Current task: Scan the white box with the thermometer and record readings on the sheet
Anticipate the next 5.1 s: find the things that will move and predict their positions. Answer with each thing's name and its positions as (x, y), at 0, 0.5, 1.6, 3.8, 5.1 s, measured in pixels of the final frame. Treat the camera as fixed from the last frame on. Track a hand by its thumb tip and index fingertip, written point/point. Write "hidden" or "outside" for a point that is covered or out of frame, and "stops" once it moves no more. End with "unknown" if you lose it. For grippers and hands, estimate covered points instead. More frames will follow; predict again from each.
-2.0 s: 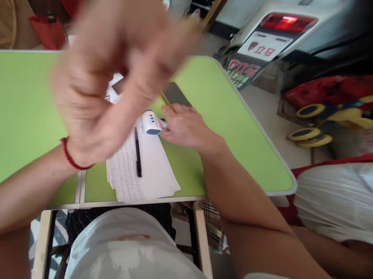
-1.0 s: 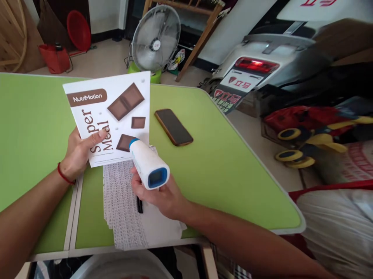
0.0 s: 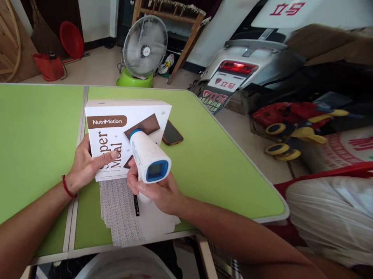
white NutriMotion box: (125, 138) (127, 137) (118, 125) (89, 113) (89, 113)
white and blue infrared thermometer: (149, 159) (150, 161) (160, 150) (155, 150) (155, 150)
black pen: (136, 204) (136, 204) (136, 204) (166, 169) (159, 168)
left hand: (119, 154)/(108, 137) (120, 154)/(108, 137) (114, 148)/(103, 131) (135, 201)/(125, 196) (147, 213)/(136, 185)
right hand: (135, 187)/(137, 175) (134, 186)/(137, 175) (141, 175)/(140, 158) (138, 162)/(138, 161) (136, 164)/(137, 166)

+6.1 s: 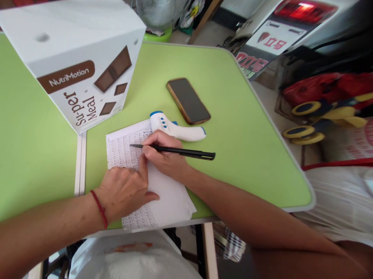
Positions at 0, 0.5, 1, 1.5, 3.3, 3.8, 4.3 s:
left hand: (155, 197)/(138, 162) (154, 197)/(141, 158) (154, 196)/(142, 155) (154, 197)/(140, 158) (156, 195)/(138, 166) stops

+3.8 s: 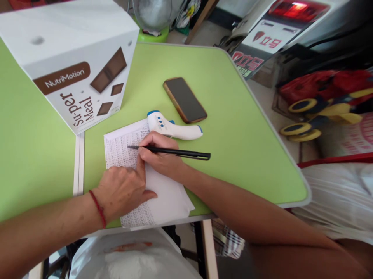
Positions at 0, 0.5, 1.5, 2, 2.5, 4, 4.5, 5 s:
left hand: (154, 194)/(136, 166) (152, 194)/(135, 166) (154, 193)/(139, 157) (153, 194)/(140, 155) (152, 194)/(141, 154) (154, 193)/(137, 164) (152, 194)/(136, 164) (153, 194)/(141, 155)

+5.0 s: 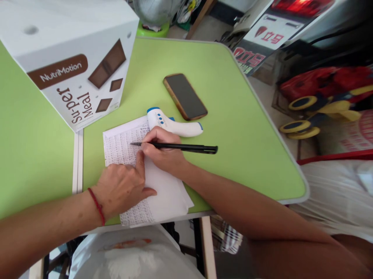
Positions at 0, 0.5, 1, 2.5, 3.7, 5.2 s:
white NutriMotion box: (80, 66) (80, 66) (80, 66) (80, 66) (80, 66) (75, 75)
white and blue infrared thermometer: (170, 125) (170, 125) (170, 125) (170, 125) (170, 125) (155, 119)
black pen: (174, 146) (174, 147) (172, 148) (173, 148) (175, 147) (182, 216)
left hand: (152, 191)/(140, 153) (153, 191)/(140, 153) (153, 191)/(136, 163) (153, 191)/(133, 167) (153, 192)/(133, 165) (80, 87)/outside
right hand: (145, 144)/(147, 148) (144, 145)/(147, 148) (142, 147)/(144, 150) (143, 146)/(146, 151) (145, 146)/(148, 150) (161, 140)/(146, 133)

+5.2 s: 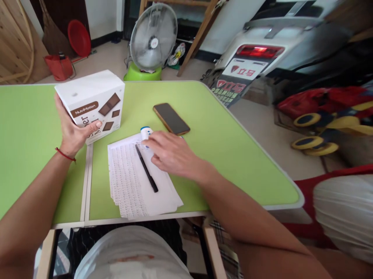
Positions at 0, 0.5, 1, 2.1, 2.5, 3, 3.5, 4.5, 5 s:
white NutriMotion box: (95, 109) (93, 110) (125, 132) (126, 132) (127, 132) (127, 132) (99, 106) (101, 108) (104, 107)
white and blue infrared thermometer: (148, 135) (151, 134) (156, 141) (151, 144) (152, 145) (152, 145) (154, 135) (162, 140) (162, 140)
black pen: (146, 168) (146, 168) (146, 168) (146, 168) (146, 168) (146, 168) (146, 168) (146, 172) (146, 155)
left hand: (98, 115)/(58, 85) (92, 126)/(81, 107) (117, 139)/(113, 127) (119, 140)/(114, 128) (120, 141)/(114, 127) (120, 141)/(114, 128) (97, 124)/(86, 104) (93, 120)/(69, 93) (152, 190)/(149, 194)
right hand: (155, 150)/(143, 146) (157, 144)/(155, 134) (146, 159)/(140, 152) (141, 162)/(140, 154) (142, 162)/(142, 156) (141, 164)/(140, 156) (156, 149)/(149, 134) (141, 160)/(142, 156) (141, 153)/(137, 136)

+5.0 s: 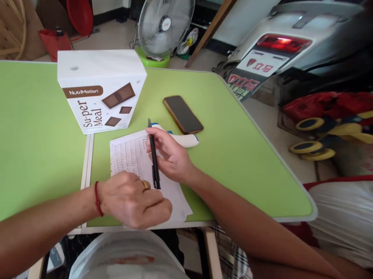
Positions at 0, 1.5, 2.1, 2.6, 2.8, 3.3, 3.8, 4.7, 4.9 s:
black pen: (154, 155) (171, 155) stops
left hand: (162, 200)/(157, 203) (147, 196)/(138, 173) (148, 195)/(136, 178) (148, 196)/(138, 174) (148, 196)/(139, 170) (148, 196)/(139, 171) (148, 196)/(142, 165) (149, 196)/(137, 174) (149, 195)/(136, 177)
right hand: (148, 152)/(145, 132) (144, 153)/(143, 156) (144, 155)/(144, 156) (145, 154)/(144, 156) (145, 154)/(145, 156) (146, 154)/(145, 156) (146, 153)/(146, 155) (144, 155)/(144, 157) (144, 155)/(144, 158)

